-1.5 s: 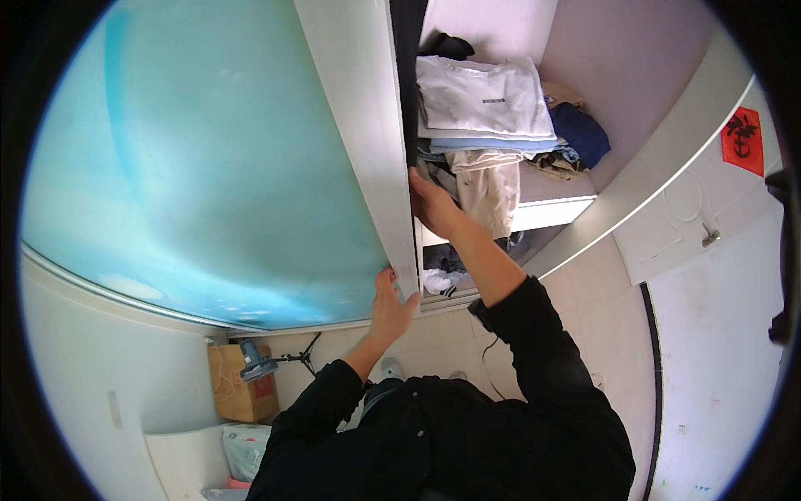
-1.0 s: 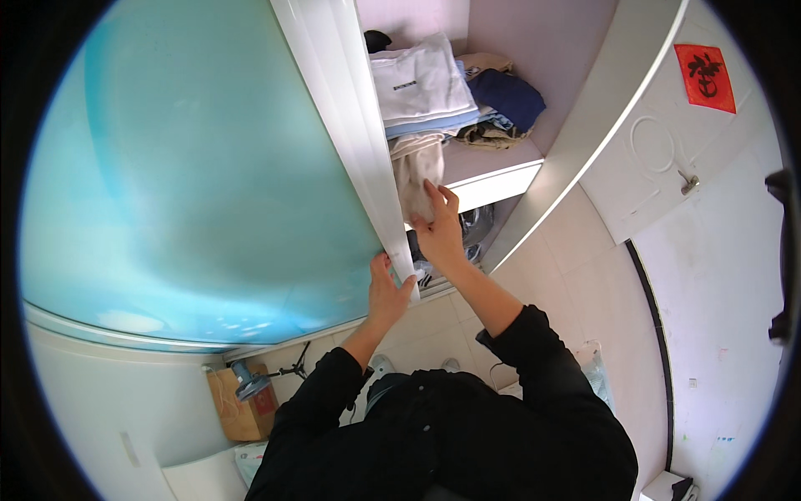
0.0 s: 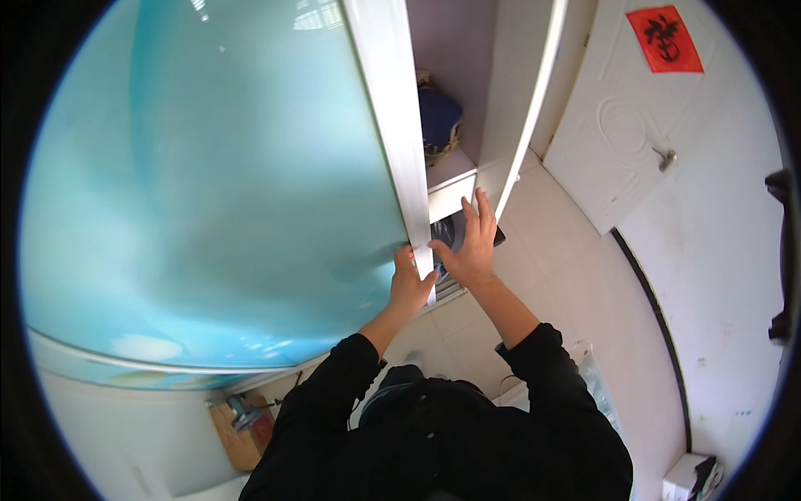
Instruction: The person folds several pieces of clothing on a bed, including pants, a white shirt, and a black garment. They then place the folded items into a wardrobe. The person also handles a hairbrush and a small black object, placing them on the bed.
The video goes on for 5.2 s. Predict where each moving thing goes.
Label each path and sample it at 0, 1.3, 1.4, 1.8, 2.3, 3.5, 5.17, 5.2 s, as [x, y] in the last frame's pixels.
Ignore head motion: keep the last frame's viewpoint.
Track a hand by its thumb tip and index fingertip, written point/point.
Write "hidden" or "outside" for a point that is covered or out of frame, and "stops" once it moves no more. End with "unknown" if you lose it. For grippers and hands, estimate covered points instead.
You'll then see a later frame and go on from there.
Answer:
blue sliding wardrobe door: [257, 207] [311, 202] [419, 359] stops
left hand: [436, 274]/[413, 248] [476, 259]/[448, 226] [480, 264]/[453, 240] [518, 258]/[512, 258] [588, 223]/[585, 221] [681, 322]/[680, 318] [691, 465]/[690, 463] [688, 470]/[687, 469]
right hand: [435, 241]/[462, 202] [513, 278]/[509, 260] [531, 279]/[525, 268] [589, 331]/[589, 335] [579, 402]/[568, 409] [643, 429]/[634, 433] outside outside

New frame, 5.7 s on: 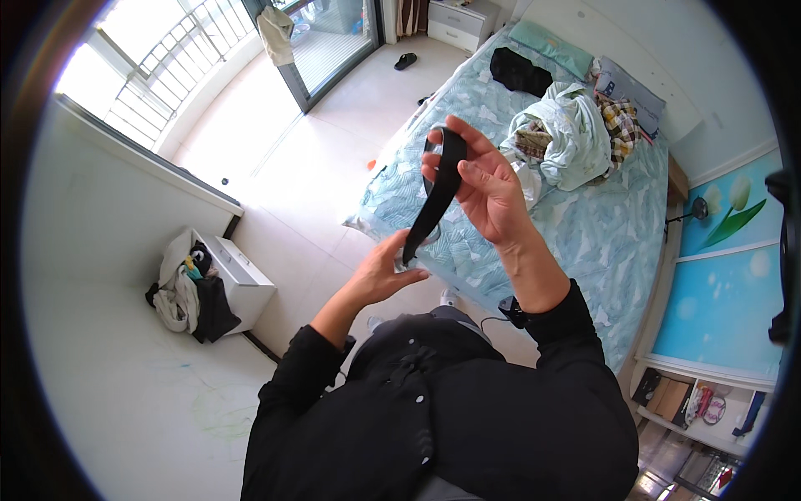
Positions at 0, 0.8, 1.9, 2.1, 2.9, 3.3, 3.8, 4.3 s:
black belt: [442, 182] [388, 232] [364, 226] [387, 241] [312, 252] [314, 270] [380, 284] [300, 264]
left hand: [420, 272]/[415, 239] [397, 275]/[404, 259] [385, 255]/[365, 239] [399, 272]/[376, 270] [313, 299]/[290, 260] [360, 310]/[322, 282] [380, 317]/[382, 312] [293, 310]/[304, 256]
right hand: [464, 165]/[455, 124] [392, 209]/[370, 196] [392, 240]/[384, 221] [397, 243]/[395, 228] [348, 292]/[335, 298] [359, 324]/[349, 297] [363, 278]/[372, 274] [349, 273]/[334, 283]

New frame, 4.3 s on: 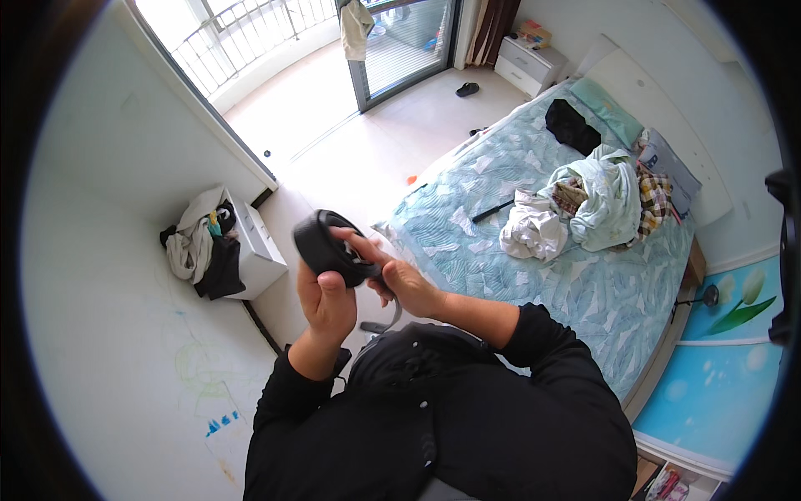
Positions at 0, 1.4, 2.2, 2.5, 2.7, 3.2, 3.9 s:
black belt: [328, 248] [360, 271] [380, 236] [403, 241] [389, 247] [380, 256] [440, 219]
left hand: [327, 278]/[348, 235] [341, 265]/[373, 276] [371, 249]/[368, 242] [404, 268]/[392, 247] [396, 282]/[390, 260] [380, 283]/[378, 274] [355, 326]/[353, 330]
right hand: [378, 266]/[358, 272] [380, 257]/[360, 253] [396, 229]/[393, 221] [401, 238]/[399, 229] [394, 247]/[403, 231] [391, 265]/[399, 251] [442, 233]/[453, 228]

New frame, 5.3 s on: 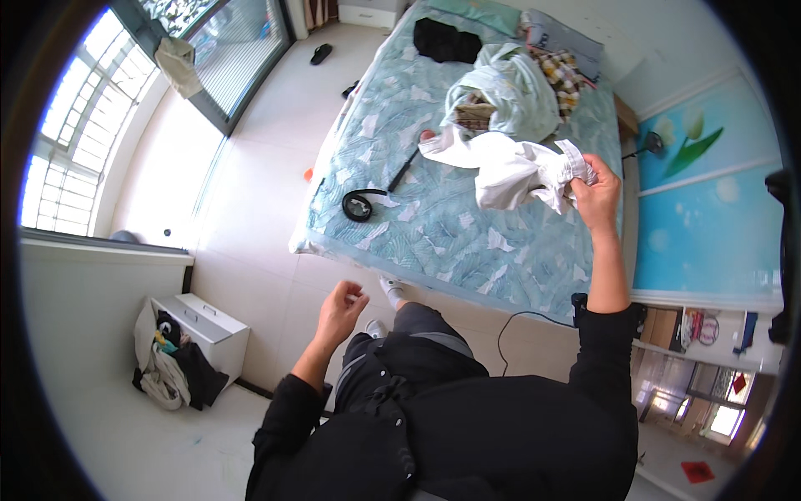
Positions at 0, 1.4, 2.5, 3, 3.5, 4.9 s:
off-white pants: [519, 169] [559, 399] [484, 430] [524, 395] [471, 422] [429, 425]
left hand: [366, 298]/[359, 290] [540, 371]/[547, 360] [508, 385]/[516, 368] [454, 373]/[465, 355] [393, 402]/[438, 380] [379, 461]/[398, 451]
right hand: [573, 176]/[575, 160] [577, 377]/[573, 359] [495, 419]/[494, 401] [589, 364]/[579, 354] [511, 386]/[496, 373] [448, 389]/[443, 381]

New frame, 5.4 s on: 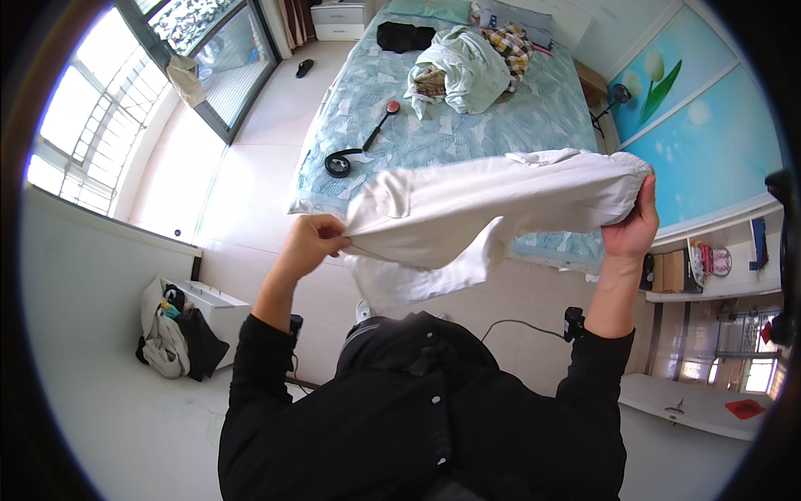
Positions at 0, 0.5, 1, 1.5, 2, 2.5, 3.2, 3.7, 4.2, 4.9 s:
off-white pants: [482, 213] [541, 220] [481, 268] [465, 266] [509, 244] [517, 230] [497, 247] [490, 231] [475, 221] [423, 218]
left hand: [347, 241]/[343, 234] [369, 229]/[356, 220] [451, 256]/[460, 197] [434, 231]/[425, 222] [423, 211]/[417, 199] [434, 172]/[450, 147] [460, 199]/[440, 199] [480, 251]/[477, 219] [446, 186]/[445, 160] [404, 174]/[398, 151]
right hand: [653, 180]/[635, 164] [672, 194]/[666, 192] [498, 231]/[495, 226] [522, 276]/[520, 266] [599, 248]/[606, 248] [587, 243]/[609, 225] [554, 240]/[558, 253] [517, 223]/[478, 231] [483, 235]/[462, 243] [480, 227]/[481, 225]

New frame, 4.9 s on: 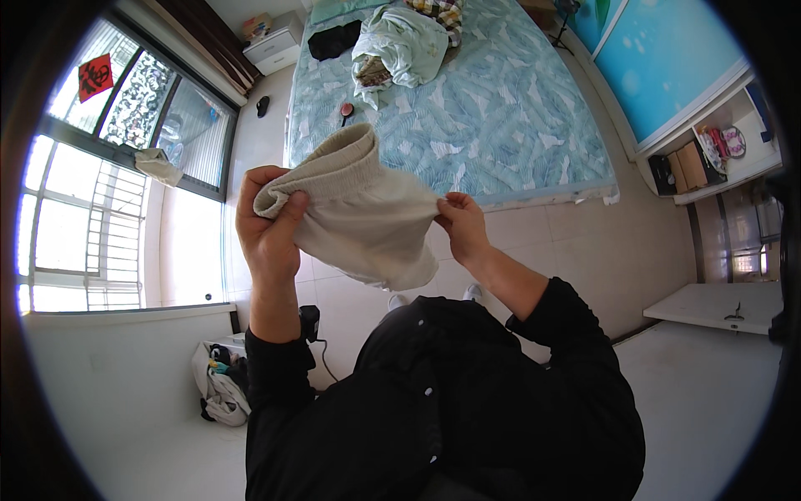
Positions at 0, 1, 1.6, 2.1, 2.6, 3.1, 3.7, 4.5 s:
off-white pants: [363, 215] [392, 164] [346, 174] [399, 185] [449, 271] [446, 225] [466, 252] [472, 193]
left hand: [299, 194]/[285, 177] [301, 109]/[263, 56] [157, 53]/[152, 41] [294, 78]/[307, 75] [397, 236]/[432, 242] [402, 210]/[403, 196] [421, 227]/[430, 225] [436, 230]/[436, 222]
right hand: [442, 196]/[445, 193] [413, 253]/[418, 224] [439, 263]/[432, 242] [463, 301]/[438, 277] [479, 230]/[458, 236] [486, 227]/[473, 218] [506, 215]/[488, 216] [515, 222]/[511, 221]

